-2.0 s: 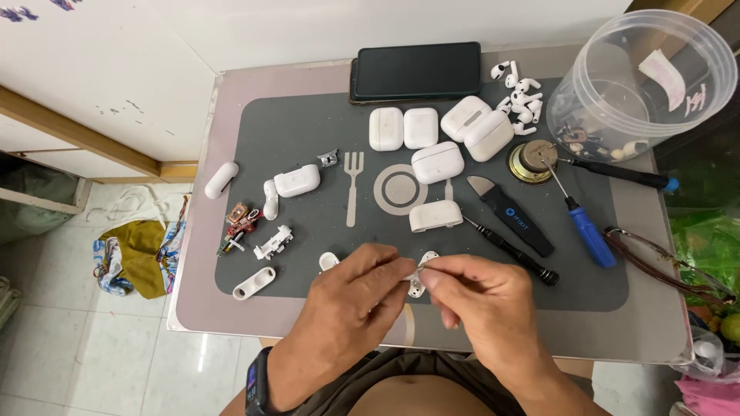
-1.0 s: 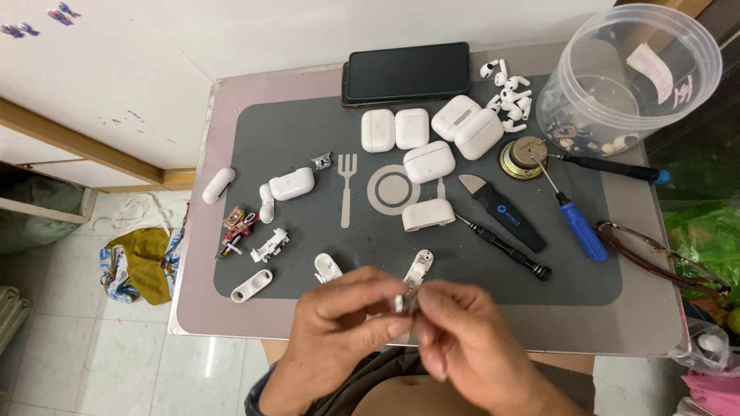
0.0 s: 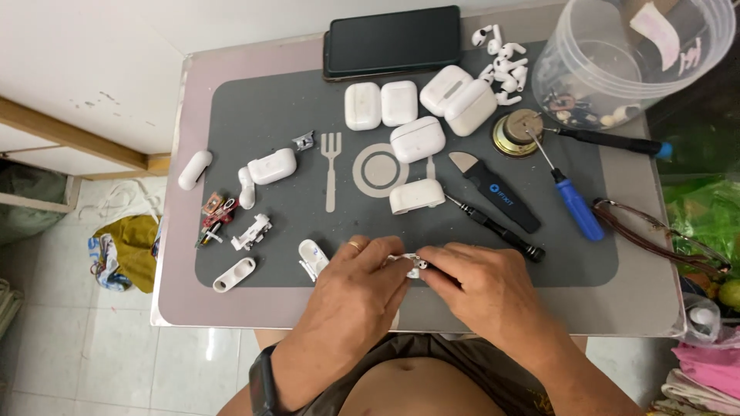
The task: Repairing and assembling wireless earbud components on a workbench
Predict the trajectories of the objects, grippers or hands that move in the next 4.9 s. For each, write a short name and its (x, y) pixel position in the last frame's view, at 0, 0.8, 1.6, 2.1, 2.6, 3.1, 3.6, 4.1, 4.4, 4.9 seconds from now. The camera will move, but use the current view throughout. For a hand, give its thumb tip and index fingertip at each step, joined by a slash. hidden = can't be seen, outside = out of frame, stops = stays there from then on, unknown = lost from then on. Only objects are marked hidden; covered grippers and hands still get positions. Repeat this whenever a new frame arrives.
white inner frame of charging case: (408, 266) (413, 259) (397, 259) (391, 255) (401, 244) (400, 247) (394, 257) (400, 259) (404, 257) (411, 257)
white case lid with metal hinge: (313, 259) (313, 259) (313, 259) (321, 267) (342, 241) (346, 239) (348, 239) (359, 237) (357, 243) (357, 243)
left hand: (405, 266)/(412, 259) (396, 262)/(406, 259) (307, 283)/(293, 249) (329, 306)/(325, 260) (339, 252)/(335, 236) (344, 251)/(336, 227) (343, 252)/(330, 229) (340, 259)/(330, 244) (240, 273)/(241, 267) (192, 252)/(189, 245)
right hand: (422, 265)/(421, 253) (425, 262)/(422, 251) (423, 262)/(420, 243) (423, 255)/(423, 251) (429, 248)/(429, 244) (430, 252)/(428, 242) (430, 256)/(427, 251) (439, 259)/(430, 252) (443, 259)/(437, 250) (452, 259)/(447, 244)

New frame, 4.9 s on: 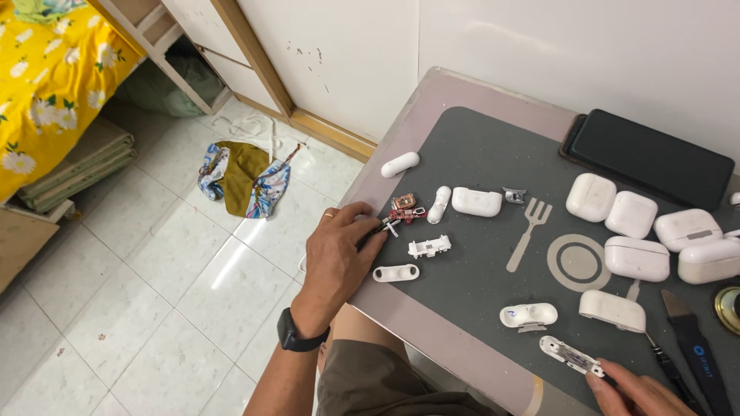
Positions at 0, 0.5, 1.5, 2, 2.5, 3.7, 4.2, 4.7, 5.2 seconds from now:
white inner frame of charging case: (571, 357) (574, 354) (574, 354) (574, 354) (574, 354) (574, 354) (574, 354) (600, 365) (610, 370)
green circuit board: (385, 225) (384, 232) (371, 223) (373, 221) (353, 232) outside (595, 376) (605, 364) (600, 355)
left hand: (383, 233)/(381, 225) (384, 240)/(375, 221) (362, 237)/(364, 220) (362, 235)/(362, 214) (340, 242)/(352, 245) outside (585, 382)/(592, 366) (594, 370)/(604, 356) (597, 366)/(603, 351)
right hand: (597, 380)/(597, 362) (589, 386)/(601, 358) (594, 369)/(597, 341) (595, 367)/(598, 344) (615, 370)/(634, 357) outside/(575, 372) outside/(656, 392) (617, 385)/(631, 360) (622, 380)/(626, 365)

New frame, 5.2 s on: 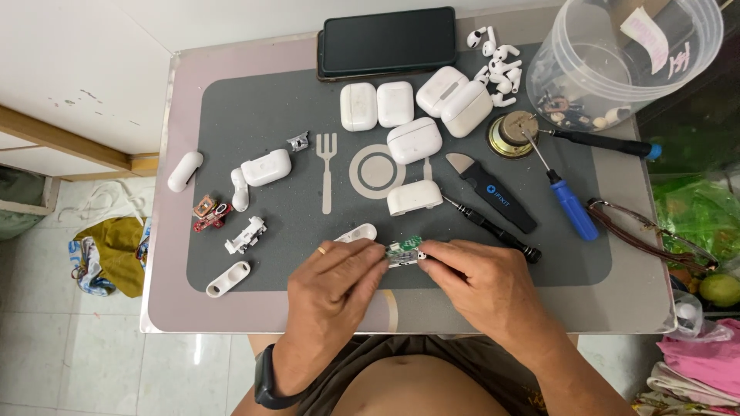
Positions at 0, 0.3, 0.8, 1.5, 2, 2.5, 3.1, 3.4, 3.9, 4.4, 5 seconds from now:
white inner frame of charging case: (406, 258) (406, 258) (409, 258) (415, 259) (422, 272) (422, 280) (421, 280) (422, 276) (429, 251) (432, 259) (435, 259)
green circuit board: (405, 246) (408, 252) (410, 257) (411, 251) (426, 290) (414, 292) (411, 287) (416, 285) (420, 249) (422, 246) (424, 254)
left hand: (386, 264)/(383, 248) (388, 267)/(389, 257) (394, 274)/(395, 255) (401, 269)/(401, 241) (406, 294)/(416, 267) (404, 292)/(400, 255) (413, 303)/(409, 243) (415, 298)/(415, 241) (414, 264)/(416, 228) (417, 270)/(417, 235) (427, 287)/(424, 238)
right hand: (423, 258)/(419, 245) (426, 263)/(426, 230) (425, 257)/(420, 246) (432, 254)/(430, 244) (452, 283)/(448, 271) (445, 284)/(446, 290) (439, 296)/(447, 296) (450, 297)/(463, 267) (449, 278)/(452, 257) (447, 279)/(455, 260) (451, 274)/(457, 258)

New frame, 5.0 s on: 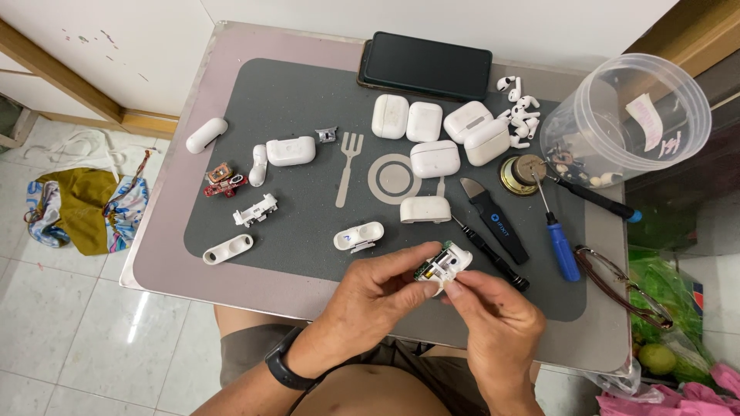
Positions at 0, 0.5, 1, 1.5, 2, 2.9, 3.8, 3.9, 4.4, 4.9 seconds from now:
white inner frame of charging case: (447, 266) (447, 273) (443, 279) (435, 275) (430, 283) (435, 255) (444, 255) (442, 254) (434, 281) (422, 289)
green circuit board: (432, 261) (440, 274) (438, 282) (435, 294) (445, 260) (434, 260) (431, 261) (430, 260) (423, 278) (422, 293)
left hand: (434, 290)/(439, 245) (443, 311)/(435, 240) (438, 321)/(444, 238) (423, 300)/(453, 262) (433, 272)/(446, 251) (437, 282)/(432, 256) (436, 278)/(426, 277) (435, 278)/(424, 276) (416, 291)/(418, 269) (417, 301)/(418, 276)
right hand: (451, 285)/(459, 272) (458, 282)/(453, 249) (454, 285)/(446, 253) (451, 284)/(444, 254) (443, 281)/(435, 256) (445, 271)/(442, 246) (441, 267)/(436, 256) (441, 267)/(435, 257) (438, 291)/(454, 250) (426, 288)/(429, 279)

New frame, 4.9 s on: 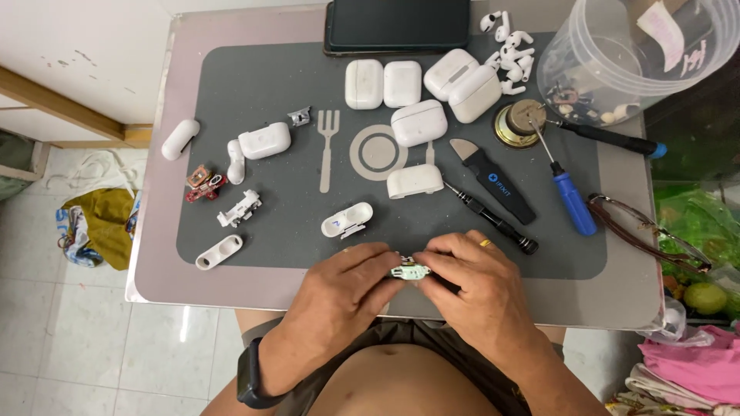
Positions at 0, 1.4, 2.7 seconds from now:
white inner frame of charging case: (409, 268) (406, 259) (385, 231)
green circuit board: (409, 273) (403, 263) (383, 232)
left hand: (403, 283)/(401, 256) (389, 276)/(391, 261) (373, 241)/(378, 218)
right hand: (416, 266)/(416, 256) (425, 263)/(420, 259) (575, 315)/(568, 285)

